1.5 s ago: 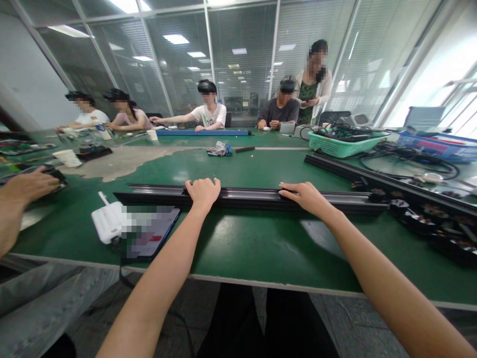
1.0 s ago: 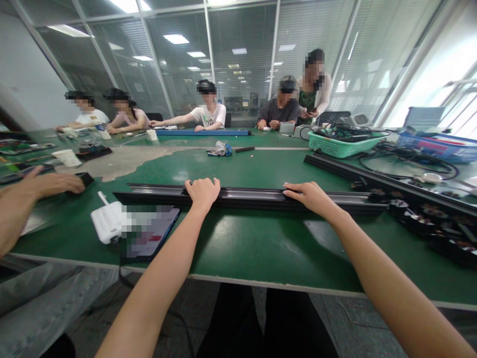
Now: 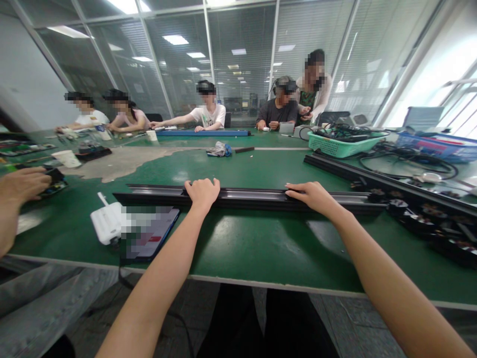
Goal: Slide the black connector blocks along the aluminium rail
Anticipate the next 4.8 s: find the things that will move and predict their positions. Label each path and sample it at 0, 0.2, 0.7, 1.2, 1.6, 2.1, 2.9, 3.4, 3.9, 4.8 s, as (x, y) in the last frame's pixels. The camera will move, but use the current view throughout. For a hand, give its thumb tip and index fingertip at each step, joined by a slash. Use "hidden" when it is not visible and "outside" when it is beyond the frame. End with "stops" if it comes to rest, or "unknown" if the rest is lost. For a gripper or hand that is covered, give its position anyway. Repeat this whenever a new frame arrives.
small black connector block: (292, 189) (293, 189) (293, 189) (293, 189) (298, 189) (299, 189) (303, 190) (305, 190) stops
right hand: (288, 192)/(283, 188) (289, 192)/(285, 189) (290, 192)/(285, 188) (290, 194)/(285, 188) (296, 194)/(290, 188) (297, 194)/(292, 188) (300, 194)/(296, 188) (302, 194)/(297, 188) stops

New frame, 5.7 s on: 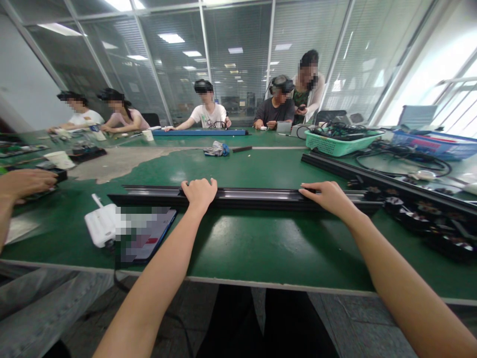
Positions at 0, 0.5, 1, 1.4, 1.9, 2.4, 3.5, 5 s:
small black connector block: (308, 190) (310, 190) (313, 190) (313, 190) (315, 190) (317, 189) (319, 190) (326, 190)
right hand: (302, 191)/(299, 188) (304, 189)/(301, 188) (307, 189)/(304, 188) (307, 189)/(304, 189) (309, 189)/(305, 188) (311, 189)/(308, 188) (314, 189)/(311, 188) (321, 190)/(320, 188)

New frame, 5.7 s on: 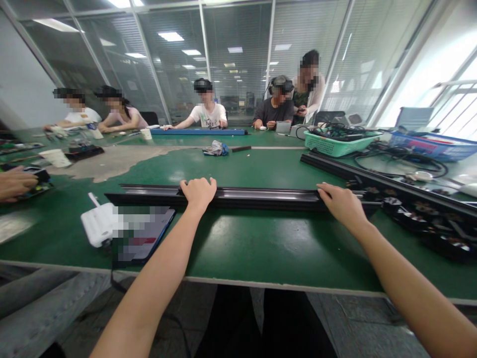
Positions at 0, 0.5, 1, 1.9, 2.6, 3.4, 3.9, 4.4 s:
small black connector block: (325, 190) (327, 191) (331, 192) (333, 193) (335, 193) stops
right hand: (321, 191)/(317, 187) (322, 190)/(317, 187) (327, 189)/(322, 187) (328, 192)/(324, 187) (331, 192)/(326, 187) (334, 192)/(329, 188) stops

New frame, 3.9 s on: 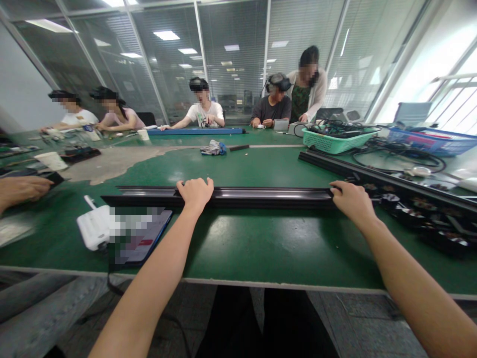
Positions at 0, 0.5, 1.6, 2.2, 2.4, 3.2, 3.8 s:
small black connector block: (337, 191) (337, 190) (341, 190) (343, 190) (344, 190) (348, 190) (351, 190)
right hand: (334, 190)/(329, 186) (334, 190)/(329, 186) (338, 189)/(333, 187) (340, 189)/(335, 187) (341, 189)/(336, 187) (346, 189)/(341, 187) (349, 190)/(345, 187)

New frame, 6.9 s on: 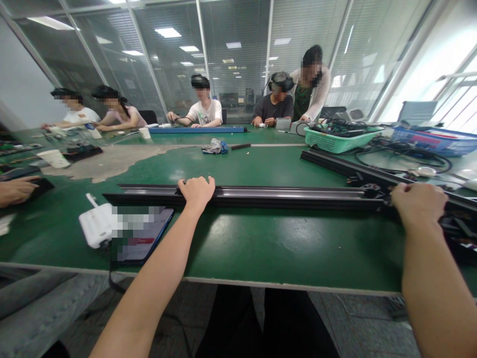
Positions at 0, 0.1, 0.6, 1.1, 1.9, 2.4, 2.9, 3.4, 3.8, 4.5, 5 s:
small black connector block: hidden hidden hidden hidden (197, 188) (197, 188) (197, 188) (199, 189) (203, 189) (212, 189) (217, 189)
left hand: (209, 178)/(204, 187) (209, 178)/(204, 187) (209, 175)/(204, 186) (198, 167)/(196, 180) (186, 173)/(185, 183) (186, 174)/(184, 185) (185, 174)/(183, 185) (183, 177)/(184, 183) (183, 179)/(184, 184) (189, 182)/(188, 185) (190, 181)/(190, 185)

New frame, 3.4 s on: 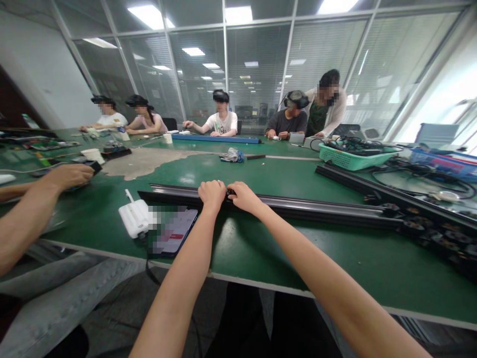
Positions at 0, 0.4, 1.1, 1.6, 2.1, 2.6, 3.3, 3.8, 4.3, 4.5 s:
small black connector block: (231, 193) (235, 193) (242, 194) (247, 194) (250, 195) (253, 195) (257, 195) (259, 197) (263, 194) (265, 193)
left hand: (218, 181)/(216, 187) (218, 183)/(216, 187) (222, 186)/(220, 189) (224, 185)/(221, 189) (224, 185)/(221, 189) (224, 185)/(221, 189) (224, 185)/(221, 189) (225, 186)/(222, 189) (229, 185)/(225, 189) (229, 185)/(225, 188)
right hand: (230, 197)/(227, 194) (234, 197)/(230, 194) (241, 199)/(238, 195) (246, 198)/(242, 195) (249, 198)/(245, 195) (253, 199)/(248, 196) (257, 199)/(251, 196) (258, 200)/(253, 194) (257, 196)/(257, 194) (259, 196)/(259, 194)

